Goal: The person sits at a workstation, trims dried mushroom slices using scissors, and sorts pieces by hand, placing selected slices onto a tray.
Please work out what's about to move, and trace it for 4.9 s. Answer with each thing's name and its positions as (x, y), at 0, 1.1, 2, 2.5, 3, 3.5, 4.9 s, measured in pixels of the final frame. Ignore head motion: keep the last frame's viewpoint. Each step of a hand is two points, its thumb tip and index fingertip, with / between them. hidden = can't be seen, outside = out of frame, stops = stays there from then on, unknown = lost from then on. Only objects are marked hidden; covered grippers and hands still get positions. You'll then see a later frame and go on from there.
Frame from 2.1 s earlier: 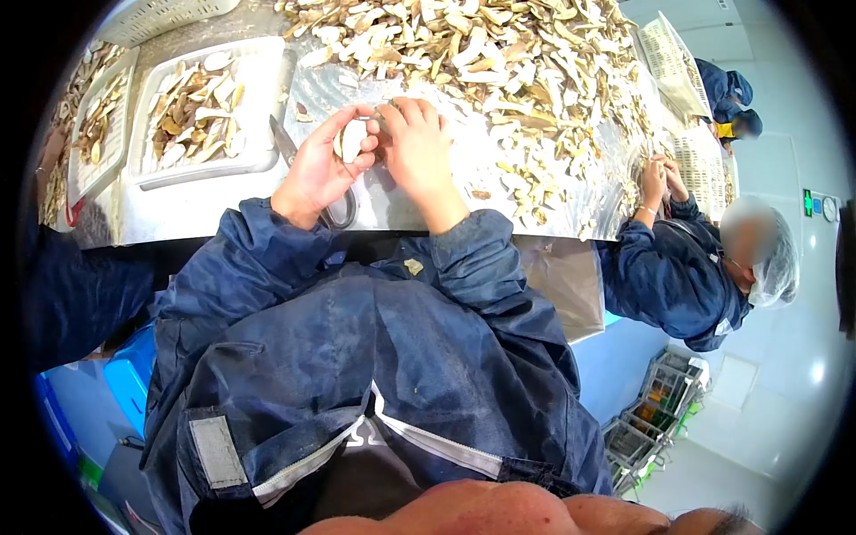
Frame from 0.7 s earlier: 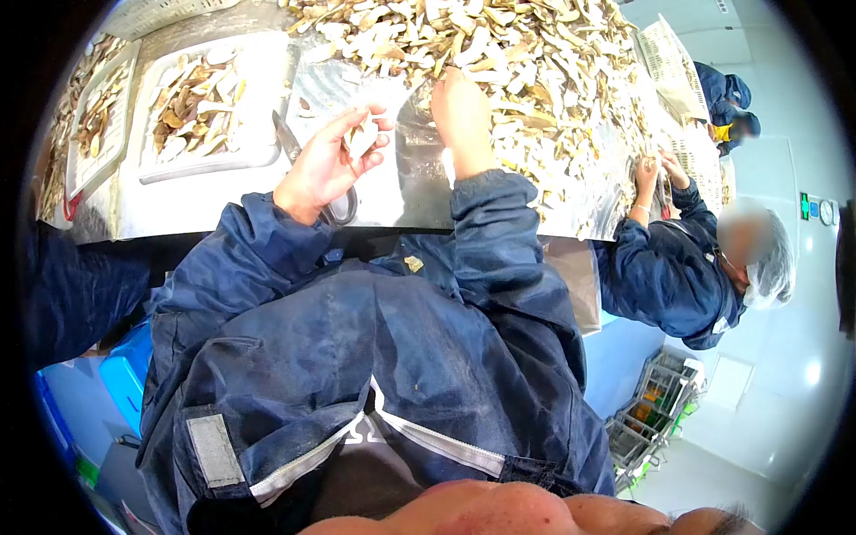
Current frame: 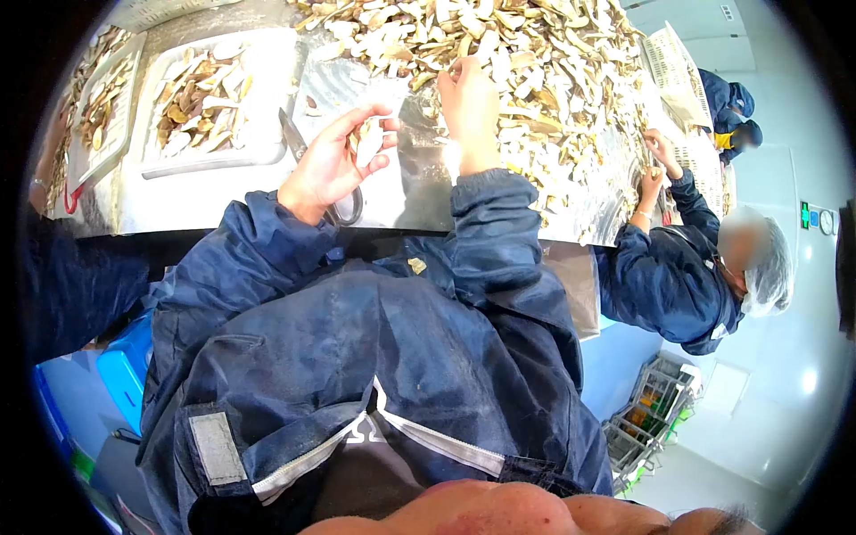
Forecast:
left hand: (360, 108)/(386, 112) (388, 124)/(392, 124) (368, 111)/(391, 110) (367, 111)/(389, 108) (367, 110)/(393, 111) (361, 99)/(393, 100) (344, 95)/(382, 96)
right hand: (442, 74)/(454, 72) (400, 135)/(398, 130) (448, 115)/(459, 117) (448, 112)/(443, 120) (432, 106)/(432, 115) (411, 91)/(413, 94) (412, 80)/(415, 72)

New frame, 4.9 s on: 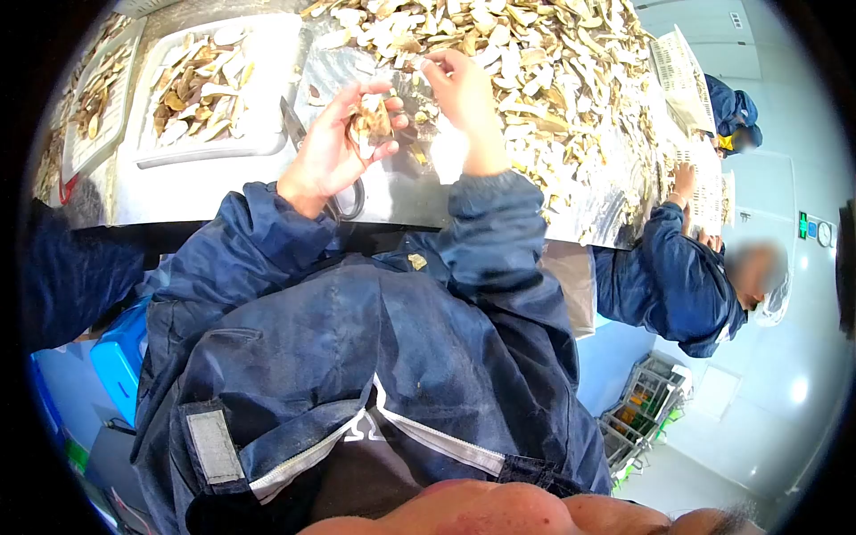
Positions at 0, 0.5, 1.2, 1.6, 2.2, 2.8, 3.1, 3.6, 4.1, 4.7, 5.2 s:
left hand: (350, 86)/(389, 88) (350, 86)/(387, 89) (348, 88)/(384, 85) (333, 84)/(369, 79) (340, 93)/(369, 91) (158, 50)/(161, 34) (220, 81)/(232, 61) (299, 124)/(310, 121) (335, 122)/(335, 121) (325, 86)/(357, 89) (326, 90)/(347, 95)
right hand: (420, 73)/(424, 64) (425, 75)/(434, 76) (405, 65)/(416, 61) (375, 60)/(376, 58) (384, 69)/(387, 68) (397, 73)/(404, 73) (365, 85)/(370, 84) (342, 104)/(341, 94) (333, 56)/(334, 51) (405, 57)/(415, 51) (422, 78)/(430, 82)

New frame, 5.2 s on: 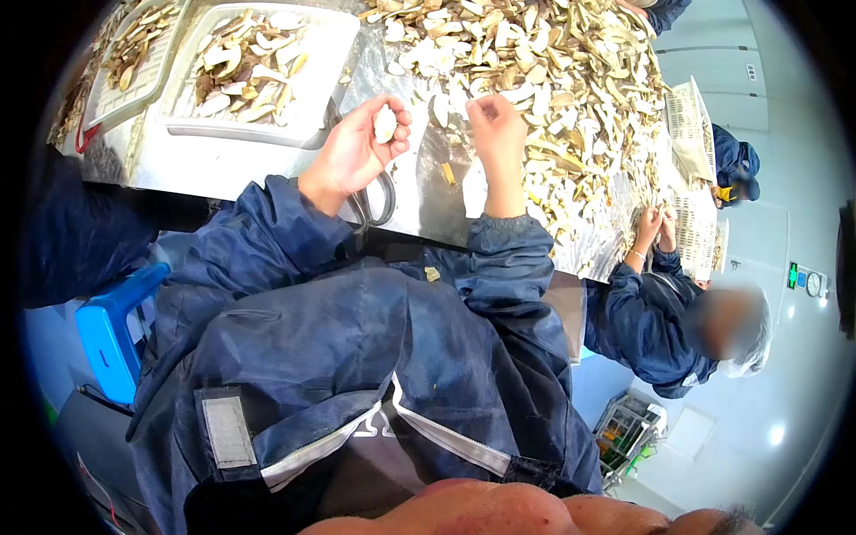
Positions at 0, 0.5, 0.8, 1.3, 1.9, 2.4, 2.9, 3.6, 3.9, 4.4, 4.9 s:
left hand: (379, 98)/(397, 108) (381, 94)/(411, 101) (388, 103)/(409, 106) (389, 105)/(406, 109) (390, 102)/(414, 101) (388, 102)/(410, 103) (383, 100)/(407, 101) (379, 99)/(399, 105) (379, 93)/(409, 96) (381, 98)/(406, 104) (381, 98)/(407, 104)
right hand: (466, 105)/(471, 109) (438, 117)/(440, 124) (452, 105)/(460, 109) (470, 94)/(484, 104) (434, 99)/(450, 103) (458, 118)/(456, 128) (453, 99)/(460, 99) (415, 96)/(421, 90) (416, 92)/(416, 95) (444, 105)/(453, 91) (455, 102)/(462, 102)

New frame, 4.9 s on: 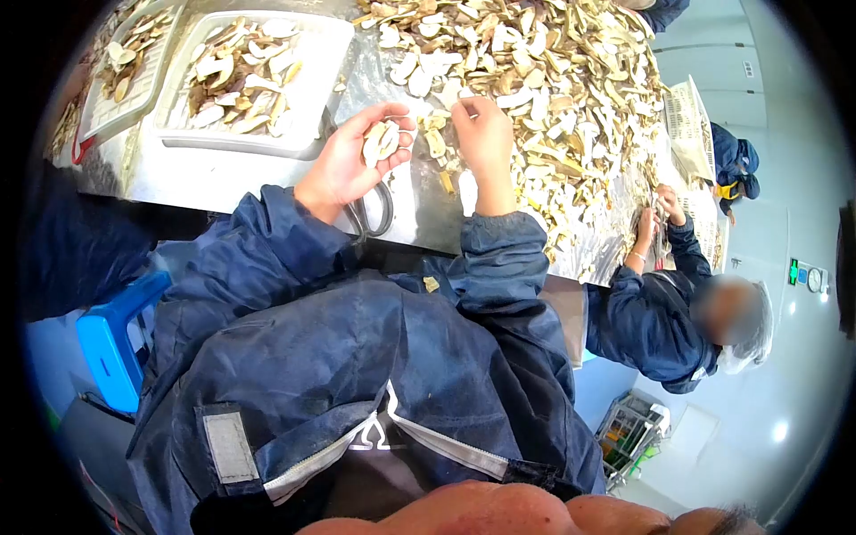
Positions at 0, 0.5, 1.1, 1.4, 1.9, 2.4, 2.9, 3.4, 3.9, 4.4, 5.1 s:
left hand: (376, 106)/(403, 112) (377, 99)/(413, 103) (373, 99)/(398, 116) (373, 99)/(401, 114) (374, 101)/(406, 103) (378, 107)/(404, 107) (383, 107)/(401, 103) (400, 123)/(400, 109) (402, 125)/(404, 110) (377, 112)/(382, 99) (290, 38)/(266, 5)
right hand: (452, 109)/(460, 108) (451, 106)/(451, 110) (466, 118)/(471, 105) (481, 126)/(478, 112) (444, 117)/(451, 112) (437, 102)/(449, 102) (456, 112)/(458, 106) (418, 131)/(418, 134) (414, 132)/(411, 134) (462, 126)/(465, 128) (407, 106)/(415, 105)

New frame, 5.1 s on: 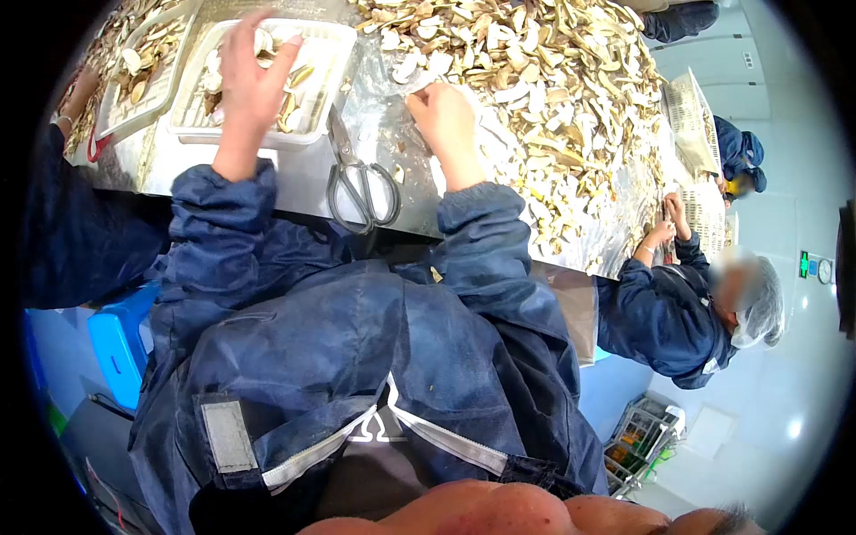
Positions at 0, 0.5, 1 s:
left hand: (297, 40)/(274, 11) (380, 80)/(410, 92) (363, 82)/(387, 85)
right hand: (409, 102)/(416, 101) (411, 87)/(414, 94) (424, 78)/(431, 88)

